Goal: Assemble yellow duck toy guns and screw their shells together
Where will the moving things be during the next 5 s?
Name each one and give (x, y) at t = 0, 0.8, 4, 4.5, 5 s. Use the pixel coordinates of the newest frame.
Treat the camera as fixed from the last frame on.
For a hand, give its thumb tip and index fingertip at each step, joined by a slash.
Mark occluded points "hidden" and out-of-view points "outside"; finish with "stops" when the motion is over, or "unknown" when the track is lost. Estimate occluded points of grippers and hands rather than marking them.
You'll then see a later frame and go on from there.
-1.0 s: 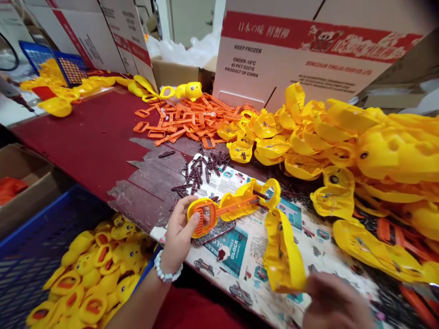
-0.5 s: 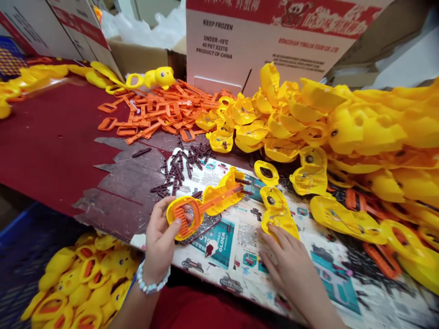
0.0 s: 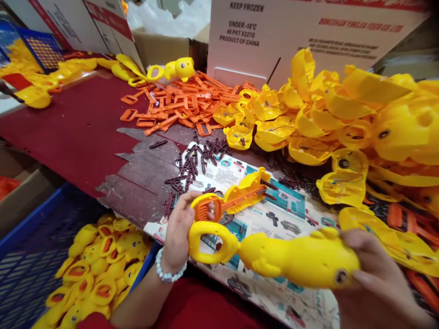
yellow duck shell half with orange trigger: (232, 198) (256, 200) (157, 247) (204, 245) (257, 243)
yellow duck shell cover half: (291, 220) (279, 230) (172, 305) (215, 291) (261, 277)
left hand: (195, 207)/(200, 197) (224, 229)/(231, 221) (271, 251)/(299, 250) (254, 267)/(256, 256) (244, 290)/(232, 225)

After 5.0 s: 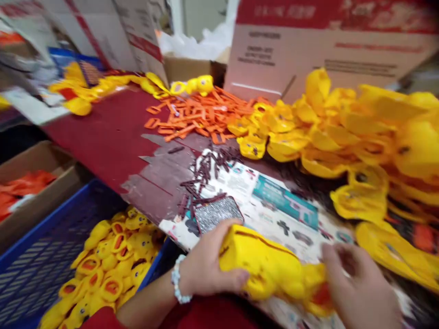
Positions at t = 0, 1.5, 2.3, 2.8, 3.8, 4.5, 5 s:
yellow duck shell half with orange trigger: (271, 245) (262, 255) (258, 255) (256, 255) (264, 253) (275, 255) (273, 259)
yellow duck shell cover half: (274, 272) (258, 270) (258, 272) (256, 270) (267, 269) (275, 278) (274, 281)
left hand: (257, 285)/(246, 227) (242, 282)/(251, 245) (235, 266)/(251, 236) (238, 278)/(247, 230) (264, 295)/(256, 225) (285, 291)/(271, 242) (284, 290)/(273, 246)
right hand: (318, 246)/(325, 256) (245, 277)/(260, 240) (248, 279)/(259, 246) (249, 276)/(254, 246) (266, 284)/(270, 251) (297, 273)/(289, 258) (298, 277)/(287, 259)

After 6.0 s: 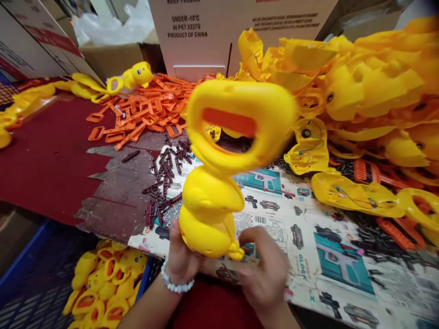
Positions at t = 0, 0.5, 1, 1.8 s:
yellow duck shell half with orange trigger: (218, 194) (198, 223) (211, 223) (228, 229)
yellow duck shell cover half: (209, 203) (185, 232) (202, 234) (225, 239)
right hand: (255, 275)/(251, 259) (222, 282)/(238, 291) (233, 266)/(245, 287) (265, 225)/(254, 213)

